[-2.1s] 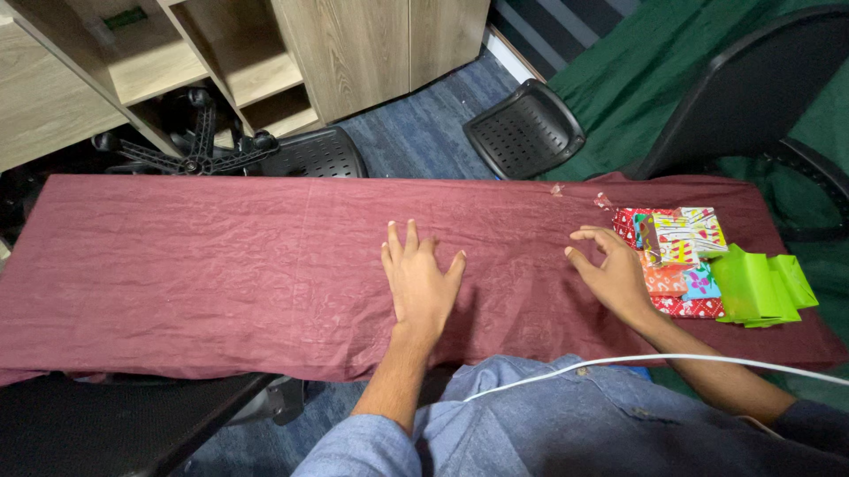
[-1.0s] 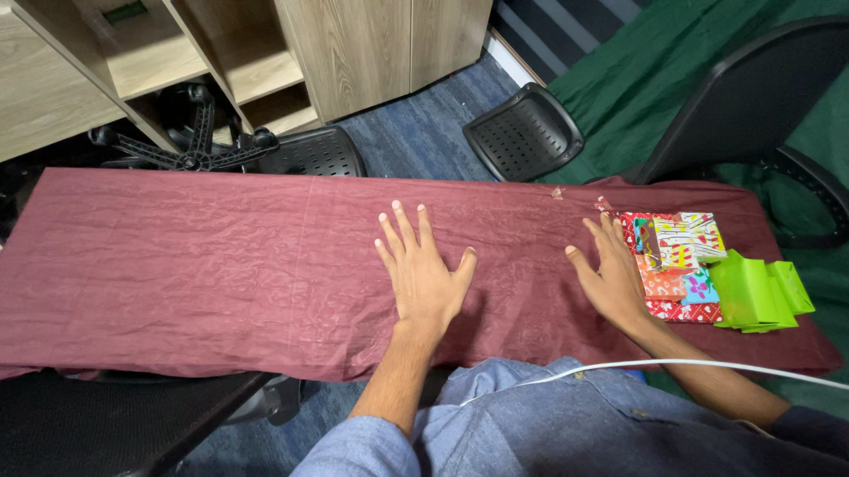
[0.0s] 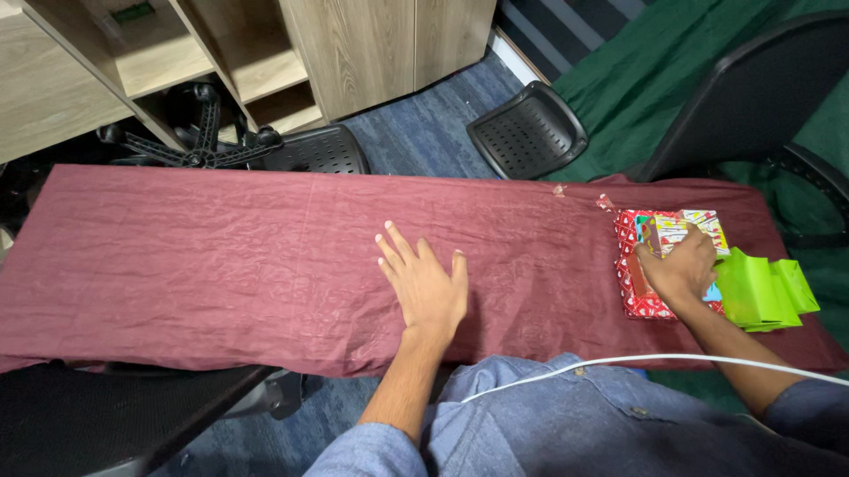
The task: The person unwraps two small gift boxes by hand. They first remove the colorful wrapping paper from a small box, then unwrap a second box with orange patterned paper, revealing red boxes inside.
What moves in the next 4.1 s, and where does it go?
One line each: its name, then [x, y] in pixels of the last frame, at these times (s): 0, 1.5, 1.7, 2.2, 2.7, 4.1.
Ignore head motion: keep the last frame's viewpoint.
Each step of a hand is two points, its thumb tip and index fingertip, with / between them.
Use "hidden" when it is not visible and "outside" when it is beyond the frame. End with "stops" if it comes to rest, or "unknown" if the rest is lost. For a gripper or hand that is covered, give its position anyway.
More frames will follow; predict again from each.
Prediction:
gift box in silver, yellow and red foil wrap: [669, 237] [566, 222] [552, 213] [557, 192] [573, 177] [594, 207]
left hand: [460, 254]/[420, 239] [555, 223]/[548, 211] [551, 211]/[535, 198] [538, 182]/[539, 180] [582, 193]/[557, 169] [619, 231]/[585, 198]
right hand: [639, 250]/[693, 225] [615, 214]/[568, 217] [621, 207]/[580, 206] [605, 211]/[596, 178] [622, 202]/[614, 169] [631, 192]/[637, 174]

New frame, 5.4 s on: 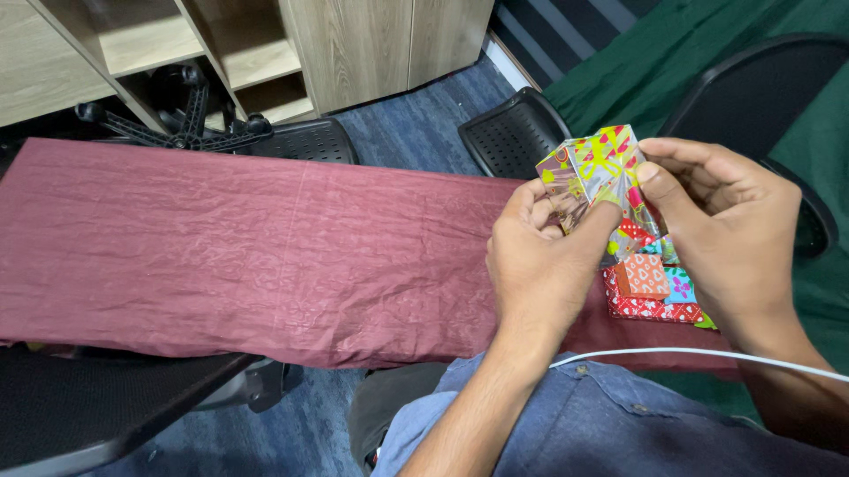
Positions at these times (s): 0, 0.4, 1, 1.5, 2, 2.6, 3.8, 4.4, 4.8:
gift box in silver, yellow and red foil wrap: [598, 189] [592, 190] [585, 206] [580, 212] [569, 213] [562, 207] [576, 181] [618, 187] [615, 199]
left hand: [611, 203]/[582, 181] [611, 207]/[575, 182] [611, 219]/[574, 205] [611, 221]/[572, 209] [600, 220]/[560, 212] [594, 210]/[547, 204] [627, 185]/[522, 155] [635, 161]/[591, 127] [622, 148]/[593, 131]
right hand: [645, 168]/[641, 147] [639, 174]/[635, 150] [627, 200]/[622, 192] [624, 209]/[616, 193] [608, 209]/[604, 183] [602, 202]/[595, 192] [616, 177]/[618, 145] [660, 153]/[646, 149] [646, 170]/[629, 162]

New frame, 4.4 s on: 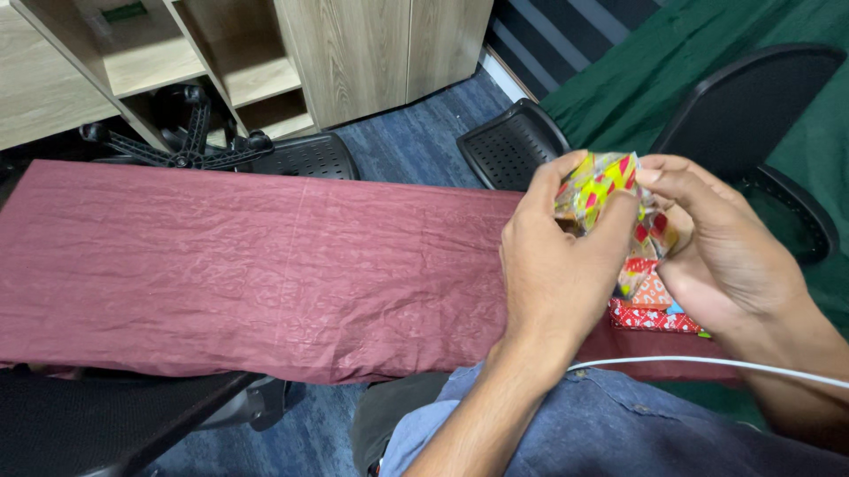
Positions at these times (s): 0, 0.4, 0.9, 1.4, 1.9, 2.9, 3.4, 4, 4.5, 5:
gift box in silver, yellow and red foil wrap: [612, 208] [609, 221] [601, 214] [604, 224] [598, 230] [579, 266] [561, 273] [556, 290] [526, 276] [496, 305]
piece of clear tape: hidden hidden hidden hidden hidden hidden hidden [571, 269] [580, 296] [579, 286]
left hand: [626, 186]/[583, 151] [613, 174]/[584, 154] [614, 166]/[582, 140] [626, 189]/[592, 153] [600, 180]/[564, 168] [570, 200]/[540, 204] [545, 209]/[516, 218] [538, 227]/[513, 237] [495, 215]/[479, 228] [469, 258]/[461, 266]
right hand: [653, 174]/[639, 169] [640, 190]/[622, 182] [637, 188]/[626, 167] [640, 193]/[637, 195] [645, 209]/[642, 167] [611, 244]/[612, 235] [607, 257]/[592, 250] [603, 278]/[590, 276] [607, 285]/[608, 291] [588, 288]/[578, 290]

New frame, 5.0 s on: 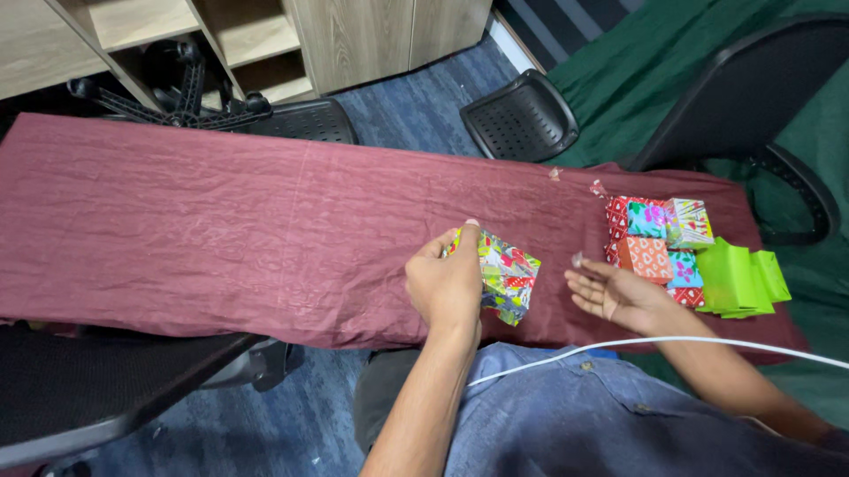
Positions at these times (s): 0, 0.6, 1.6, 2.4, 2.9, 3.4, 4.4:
gift box in silver, yellow and red foil wrap: [496, 272] [512, 294] [521, 300] [524, 296] [531, 291] [556, 249] [552, 172]
piece of clear tape: [577, 260] [580, 308] stops
left hand: [471, 223]/[462, 232] [490, 241]/[475, 247] [501, 250]/[487, 257] [503, 245]/[488, 253] [508, 242]/[494, 247] [556, 221]/[513, 188] [556, 195]/[543, 134]
right hand: [586, 262]/[576, 264] [580, 311]/[577, 311] [582, 325]/[583, 309] [571, 333]/[581, 306] [603, 304]/[593, 301] [580, 257]/[553, 239] [616, 166]/[593, 162]

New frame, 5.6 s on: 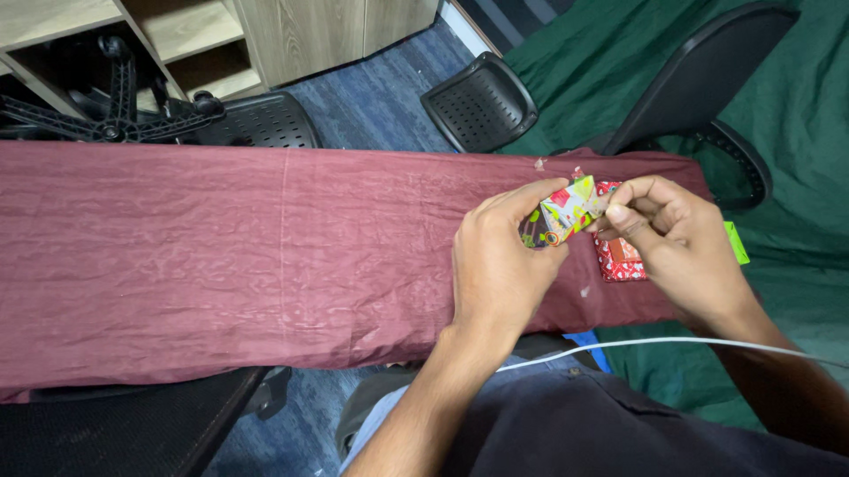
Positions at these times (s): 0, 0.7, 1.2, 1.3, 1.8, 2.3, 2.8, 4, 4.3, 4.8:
gift box in silver, yellow and red foil wrap: [561, 213] [536, 226] [518, 220] [517, 212] [528, 227] [518, 250] [447, 263] [458, 258] stops
piece of clear tape: hidden [573, 224] [550, 183] [550, 190] [548, 223] [546, 256] [576, 282] [581, 300] [577, 302] [572, 303]
left hand: [554, 241]/[558, 180] [528, 240]/[532, 194] [501, 230]/[514, 194] [499, 228]/[515, 194] [512, 239]/[522, 206] [507, 261]/[508, 256] [448, 283]/[437, 248] [464, 279]/[443, 240] stops
right hand: [614, 211]/[606, 209] [590, 223]/[581, 226] [580, 190]/[558, 184] [571, 186]/[553, 180] [569, 223]/[561, 206] [572, 268]/[568, 251] [577, 281]/[576, 284] [581, 292]/[579, 301] [577, 299]/[579, 302] [574, 300]/[576, 301]

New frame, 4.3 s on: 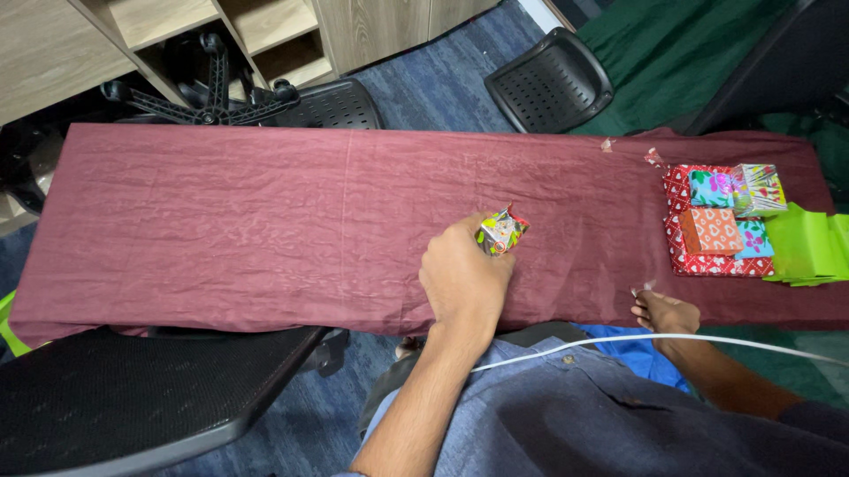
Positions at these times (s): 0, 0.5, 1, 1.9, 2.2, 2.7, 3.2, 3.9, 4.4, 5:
gift box in silver, yellow and red foil wrap: [500, 232] [501, 230] [506, 231] [545, 245] [589, 217] [645, 207] [661, 200] [632, 177] [634, 171] [589, 172]
left hand: [505, 253]/[484, 214] [504, 252]/[485, 212] [509, 252]/[493, 213] [557, 227]/[549, 207] [574, 192]/[572, 189] [593, 179]/[606, 203] [603, 172]/[622, 189] [669, 146]/[560, 143] [649, 160]/[552, 144] [600, 162]/[514, 144]
right hand: [634, 288]/[637, 292] [631, 290]/[633, 291] [626, 293]/[651, 294] [659, 256]/[654, 250] [664, 207]/[620, 205] [720, 230]/[725, 174] [750, 202]/[756, 161] [747, 172]/[738, 141] [756, 169]/[748, 133] [659, 198]/[661, 168]

